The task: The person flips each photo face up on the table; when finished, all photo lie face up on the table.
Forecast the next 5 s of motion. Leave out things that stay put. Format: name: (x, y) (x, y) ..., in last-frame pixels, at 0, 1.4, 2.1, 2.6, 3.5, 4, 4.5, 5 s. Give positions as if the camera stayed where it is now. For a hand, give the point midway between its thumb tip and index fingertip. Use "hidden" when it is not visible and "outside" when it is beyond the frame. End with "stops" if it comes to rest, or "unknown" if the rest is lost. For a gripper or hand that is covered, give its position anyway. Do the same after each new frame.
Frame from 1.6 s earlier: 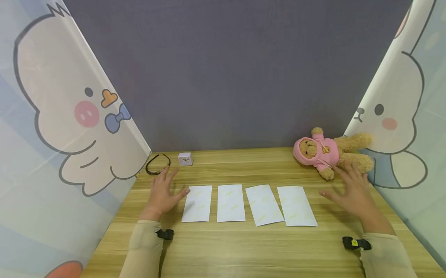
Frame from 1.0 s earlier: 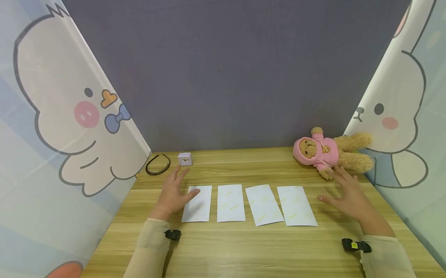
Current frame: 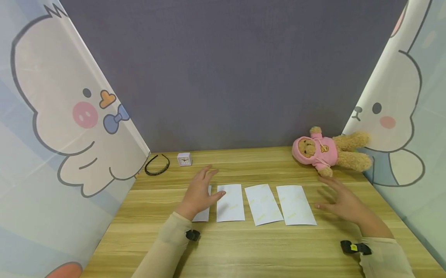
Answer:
left hand: (220, 184) (264, 200) (284, 215) (289, 218) (294, 225) (295, 225) (294, 222) (294, 218)
right hand: (320, 194) (309, 211) (309, 216) stops

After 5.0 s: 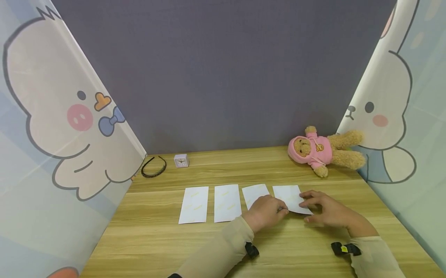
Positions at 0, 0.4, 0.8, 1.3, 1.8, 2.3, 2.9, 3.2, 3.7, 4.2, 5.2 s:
orange and dark red photo: (291, 199) (292, 198) (291, 196) (293, 194) (296, 192) (297, 189) (296, 189) (296, 189) (296, 191) (297, 201) (294, 193)
left hand: (291, 216) (290, 213) (290, 209) (291, 203) (289, 201) (287, 200) (287, 201) (286, 201) (285, 199) (286, 201) (282, 192)
right hand: (305, 217) (306, 215) (307, 211) (310, 203) (312, 193) (313, 193) (312, 189) (312, 189) (316, 184) (315, 185) (318, 187)

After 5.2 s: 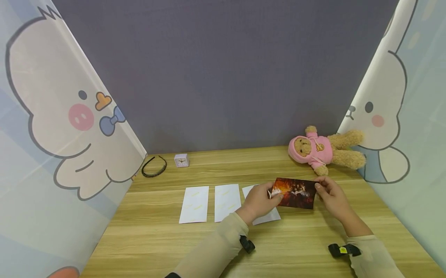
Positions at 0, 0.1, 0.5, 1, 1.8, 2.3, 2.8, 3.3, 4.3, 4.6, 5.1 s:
orange and dark red photo: (294, 193) (293, 191) (292, 188) (294, 191) (292, 188) (295, 184) (297, 181) (295, 179) (295, 186) (295, 191) (295, 198)
left hand: (282, 192) (282, 191) (281, 193) (281, 194) (282, 191) (285, 196) (285, 196) (284, 188) (287, 198) (290, 209) (287, 218)
right hand: (319, 186) (320, 186) (319, 185) (314, 190) (314, 192) (314, 192) (314, 193) (313, 190) (313, 189) (311, 194) (311, 201)

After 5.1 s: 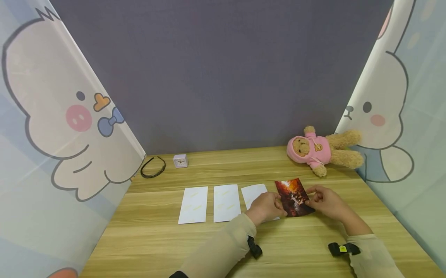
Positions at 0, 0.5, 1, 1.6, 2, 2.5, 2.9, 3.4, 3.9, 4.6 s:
left hand: (285, 217) (286, 215) (286, 213) (276, 207) (268, 206) (260, 211) (256, 215) (255, 219) (255, 223) (255, 225)
right hand: (309, 200) (310, 206) (311, 205) (308, 200) (298, 202) (285, 207) (275, 214) (272, 219) (272, 223) (272, 225)

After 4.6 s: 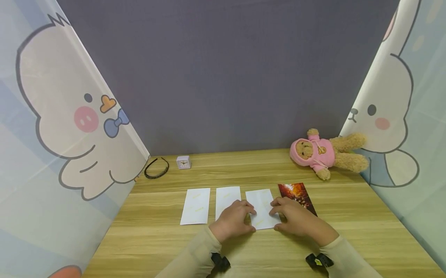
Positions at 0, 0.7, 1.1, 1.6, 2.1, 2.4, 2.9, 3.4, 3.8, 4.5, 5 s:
blue sunset photo: (263, 208) (263, 208) (263, 207) (262, 205) (263, 203) (263, 201) (263, 199) (263, 202) stops
left hand: (256, 227) (257, 229) (257, 228) (257, 222) (257, 218) (256, 214) (256, 207) (255, 207) (253, 209) stops
right hand: (274, 228) (274, 226) (274, 224) (273, 223) (275, 220) (277, 215) (276, 210) (275, 206) (282, 206) (281, 201) (280, 199)

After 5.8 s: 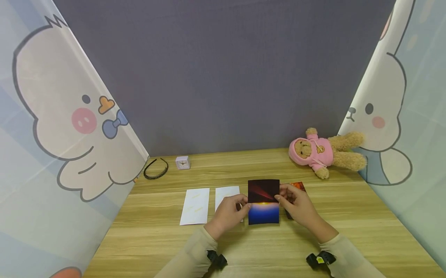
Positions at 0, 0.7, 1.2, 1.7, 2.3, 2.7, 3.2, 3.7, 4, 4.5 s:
blue sunset photo: (263, 202) (263, 206) (263, 210) (263, 213) (265, 203) (264, 202) (263, 208) stops

